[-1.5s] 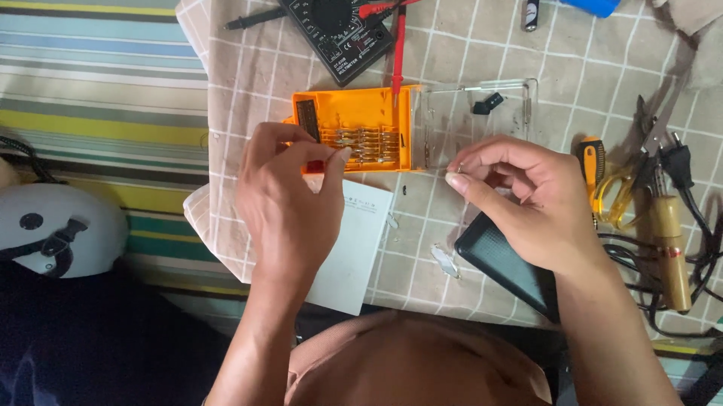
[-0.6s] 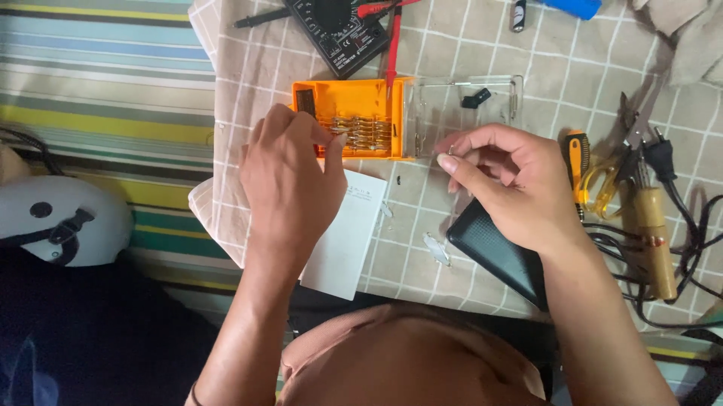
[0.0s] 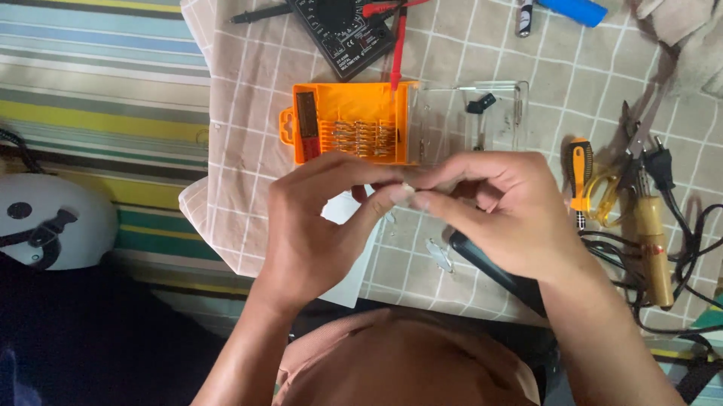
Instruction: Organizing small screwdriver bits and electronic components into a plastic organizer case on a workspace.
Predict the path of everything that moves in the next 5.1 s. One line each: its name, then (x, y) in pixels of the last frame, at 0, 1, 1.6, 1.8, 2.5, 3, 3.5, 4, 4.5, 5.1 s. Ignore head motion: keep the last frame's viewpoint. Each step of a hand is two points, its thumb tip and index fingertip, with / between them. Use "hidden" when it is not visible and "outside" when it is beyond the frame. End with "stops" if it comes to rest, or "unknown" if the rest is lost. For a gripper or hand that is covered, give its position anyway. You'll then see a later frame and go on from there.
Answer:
small metal screwdriver bit: (413, 191) (421, 157) hidden hidden hidden hidden hidden (428, 187) (404, 201) hidden
left hand: (404, 189)/(403, 180) (338, 146)/(325, 156) (340, 144)/(327, 157) (342, 132)/(325, 151) (445, 148)/(445, 156) (453, 138)/(450, 133) (456, 131)/(449, 125) (422, 207)/(408, 219) (388, 197)/(384, 202) (295, 154)/(292, 148)
right hand: (415, 200)/(412, 192) (420, 168)/(424, 158) (502, 109)/(502, 103) (565, 100)/(566, 92) (561, 111)/(568, 116) (557, 111)/(565, 112) (513, 138)/(502, 146) (426, 195)/(442, 229) (414, 206)/(411, 205) (492, 147)/(497, 145)

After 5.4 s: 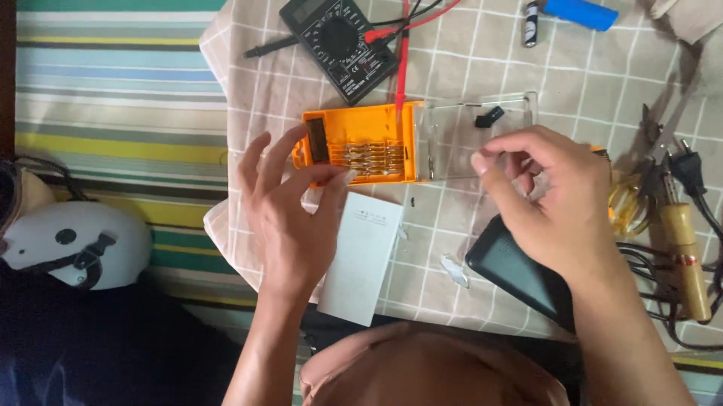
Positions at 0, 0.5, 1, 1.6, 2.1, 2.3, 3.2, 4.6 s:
white power bank: (360, 259) (360, 259) (360, 259) (360, 259) (370, 241) (392, 262) (530, 240) (422, 220)
black power bank: (520, 274) (520, 274) (520, 274) (520, 274) (518, 247) (551, 252) stops
wooden-handled soldering iron: (681, 242) (681, 242) (681, 242) (681, 242) (681, 242) (681, 242) (681, 242) (686, 222)
left hand: (336, 172)/(337, 172) (343, 178)/(339, 181) (348, 176)/(341, 177) (357, 169)/(337, 179) (395, 263)/(354, 223) (388, 265)/(393, 226) (537, 236)/(501, 151) (458, 195)/(455, 181)
right hand: (478, 160)/(483, 159) (483, 158)/(489, 160) (483, 159)/(490, 158) (502, 294)/(526, 215) (489, 265)/(537, 210) (481, 317)/(519, 251) (542, 364)/(541, 301) (674, 241)/(705, 218)

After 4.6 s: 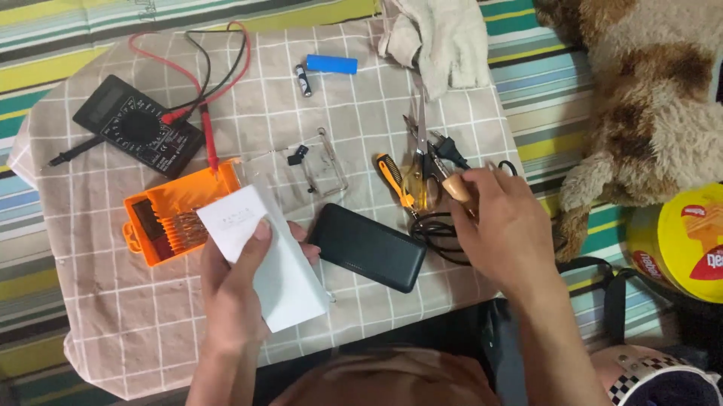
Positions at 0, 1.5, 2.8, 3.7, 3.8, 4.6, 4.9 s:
white power bank: (267, 257) (262, 263) (272, 256) (197, 286) (219, 281) (281, 280) (293, 283)
wooden-handled soldering iron: (456, 187) (444, 248) (377, 132) (420, 167) (418, 180) (327, 165) (327, 165)
orange and black screwdriver: (394, 183) (394, 183) (411, 155) (364, 167) stops
left hand: (266, 224)/(272, 214) (217, 210)/(283, 215) (219, 210)/(298, 213) (132, 266)/(192, 246) (159, 255)/(208, 234) (234, 261)/(256, 272) (257, 261)/(272, 239)
right hand: (457, 203)/(468, 180) (463, 267)/(444, 223) (395, 146)/(405, 115) (440, 162)/(446, 147) (439, 161)/(443, 149) (456, 152)/(462, 125) (375, 210)/(386, 185)

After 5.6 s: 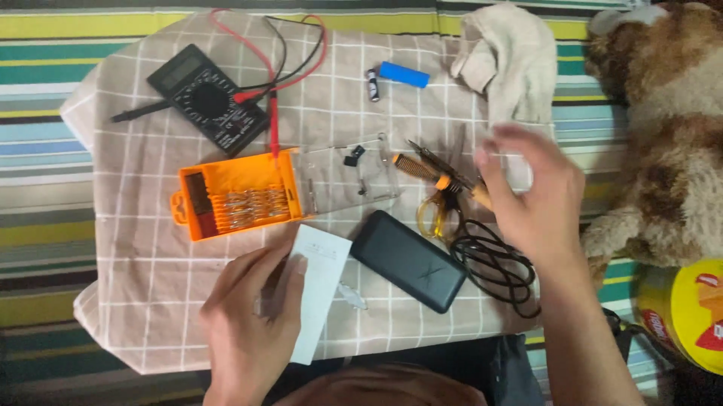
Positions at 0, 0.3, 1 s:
beige rag: (508, 62) (495, 57) (444, 123)
left hand: (293, 261)/(286, 241) (298, 263)/(289, 240) (269, 289)/(264, 303)
right hand: (481, 153)/(488, 137) (500, 62)/(508, 49) (474, 96)/(470, 74)

